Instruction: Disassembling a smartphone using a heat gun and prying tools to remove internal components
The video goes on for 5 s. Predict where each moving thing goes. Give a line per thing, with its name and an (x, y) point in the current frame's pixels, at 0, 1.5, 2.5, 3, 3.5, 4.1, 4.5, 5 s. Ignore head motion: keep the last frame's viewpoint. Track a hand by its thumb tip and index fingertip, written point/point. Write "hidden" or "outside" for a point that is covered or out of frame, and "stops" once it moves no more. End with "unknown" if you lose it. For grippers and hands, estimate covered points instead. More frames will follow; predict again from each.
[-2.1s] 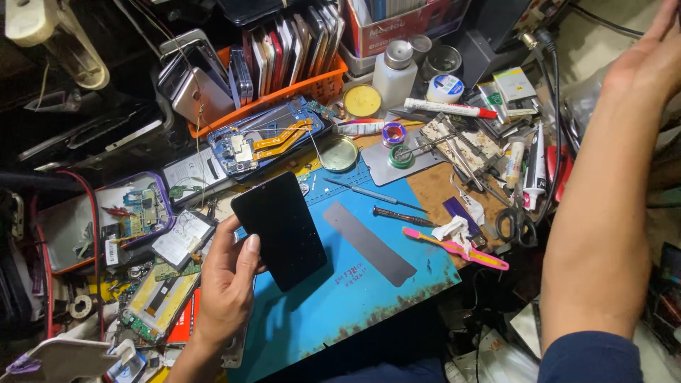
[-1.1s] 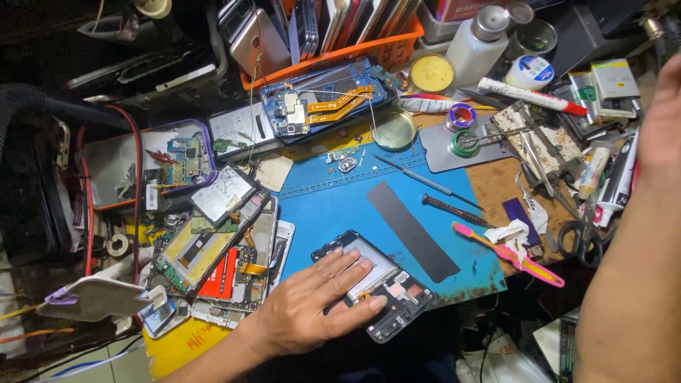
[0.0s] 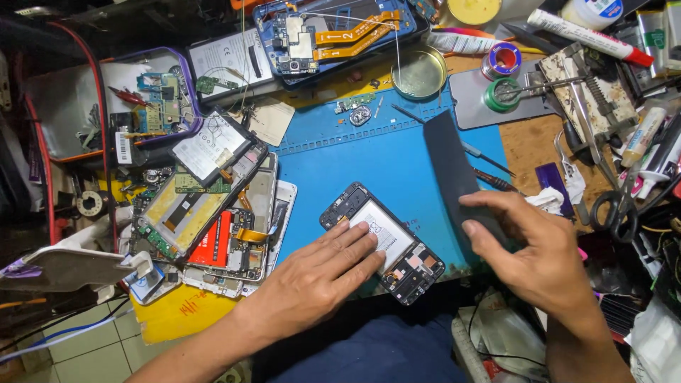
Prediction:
black smartphone with exposed battery: (383, 244) (384, 241) (379, 226) stops
black and gold plastic prying card: (460, 186) (514, 198) (418, 121) (403, 125) (396, 128) (372, 128) (375, 125) (369, 147)
left hand: (362, 274)/(381, 256) (411, 307)/(389, 215) (400, 294)/(375, 201) stops
right hand: (466, 231)/(465, 208) (525, 195)/(559, 191) (392, 172)/(418, 183) (385, 174)/(411, 183) (385, 178)/(397, 179) (378, 175)/(398, 174) (386, 181)/(387, 171) (384, 177)/(391, 174)

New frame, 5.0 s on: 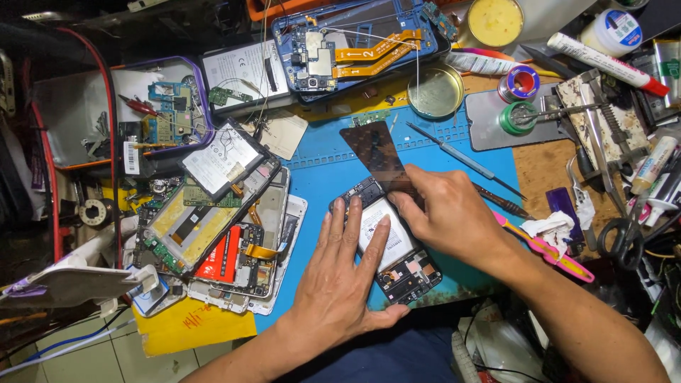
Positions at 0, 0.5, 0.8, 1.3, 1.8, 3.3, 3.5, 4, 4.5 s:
black smartphone with exposed battery: (388, 242) (388, 243) (389, 241) (388, 240) (398, 247) stops
black and gold plastic prying card: (381, 163) (384, 163) (401, 161) (418, 167) (467, 162) (430, 169) (440, 155) (443, 155) (439, 181)
left hand: (408, 310)/(388, 221) (409, 307)/(379, 216) (410, 307)/(373, 215) (411, 307)/(373, 214) (397, 319)/(392, 221) (405, 315)/(394, 220) stops
right hand: (396, 194)/(403, 192) (396, 197)/(392, 187) (399, 201)/(395, 194) (402, 209)/(414, 207) (428, 217)/(459, 238) (424, 203)/(431, 194) (423, 202)/(446, 207) (420, 201)/(456, 216) (425, 207)/(438, 216)

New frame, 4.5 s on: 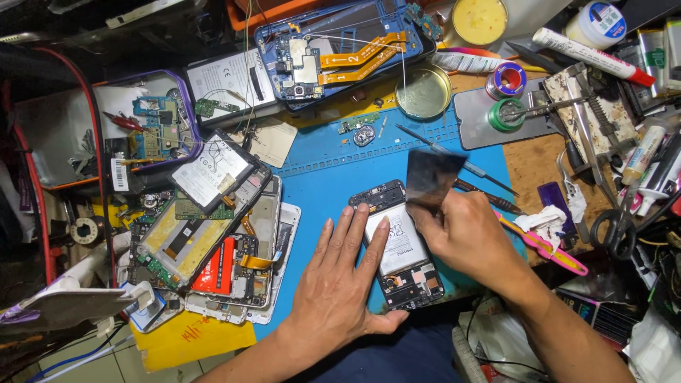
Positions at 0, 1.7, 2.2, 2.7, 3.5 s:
black and gold plastic prying card: (430, 181) hidden hidden hidden (440, 143)
left hand: (405, 315)/(386, 222) (420, 311)/(386, 219) stops

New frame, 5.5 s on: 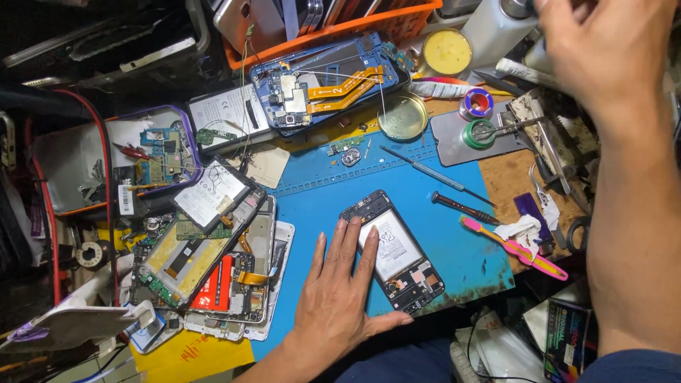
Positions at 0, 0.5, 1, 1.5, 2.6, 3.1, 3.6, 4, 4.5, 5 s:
black and gold plastic prying card: hidden (431, 157) (427, 159) (412, 195) (429, 240) (443, 226) (457, 212) (468, 201) (473, 219) (466, 224)
right hand: (532, 14)/(539, 26) (411, 208)/(430, 221) (408, 209)/(432, 221) (412, 225)/(424, 231) (423, 238)/(426, 231) unknown

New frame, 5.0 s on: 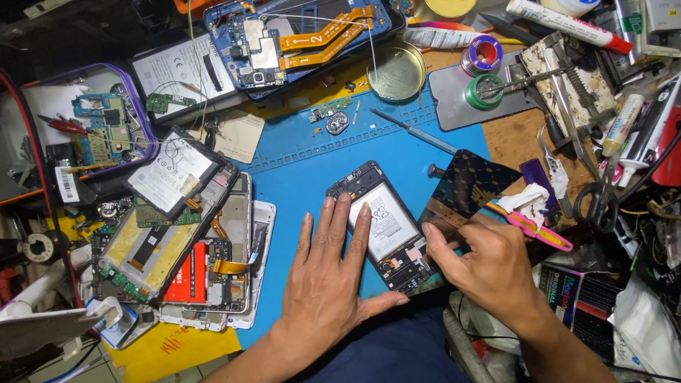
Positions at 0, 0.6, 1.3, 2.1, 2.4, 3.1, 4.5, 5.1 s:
black and gold plastic prying card: (465, 197) (425, 216) (379, 155) (423, 178) (437, 166) (377, 160) (396, 161) (383, 144)
right hand: (429, 230)/(440, 236) (432, 214)/(420, 211) (397, 182)/(404, 185) (407, 209)/(420, 210) (414, 215)/(448, 228) (396, 187)/(416, 203) (402, 199)/(429, 208) (397, 185)/(416, 197)

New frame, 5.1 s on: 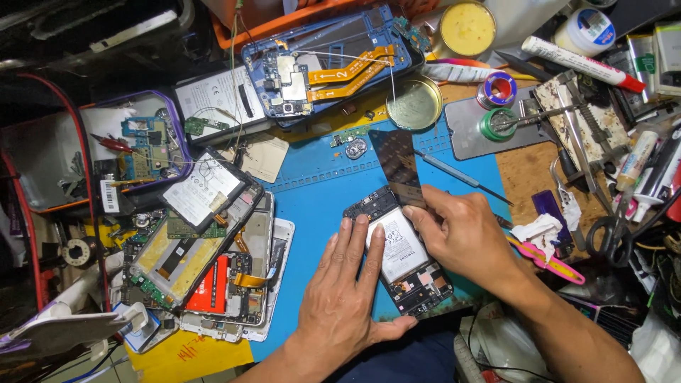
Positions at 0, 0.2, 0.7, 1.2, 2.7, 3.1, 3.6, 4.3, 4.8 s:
black smartphone with exposed battery: (398, 251) (399, 252) (400, 253) (400, 256) (396, 251) (379, 286) (367, 286) (363, 288) (370, 288)
black and gold plastic prying card: (400, 170) (406, 157) (440, 204) (449, 240) (464, 170) (474, 175) (465, 248) (415, 259) (431, 219)
left hand: (421, 319)/(381, 233) (422, 321)/(381, 232) (421, 320)/(379, 233) (421, 321)/(382, 234) (414, 342)/(350, 228) (360, 277)/(396, 259) (350, 251)/(399, 264) (362, 251)/(394, 291) (359, 245)/(397, 266)
right hand: (412, 210)/(431, 222) (410, 211)/(430, 219) (416, 223)/(417, 222) (421, 228)/(439, 250) (426, 214)/(425, 212) (421, 242)/(422, 243) (425, 258)/(426, 267) (426, 258)/(405, 261) (409, 250)/(407, 244)

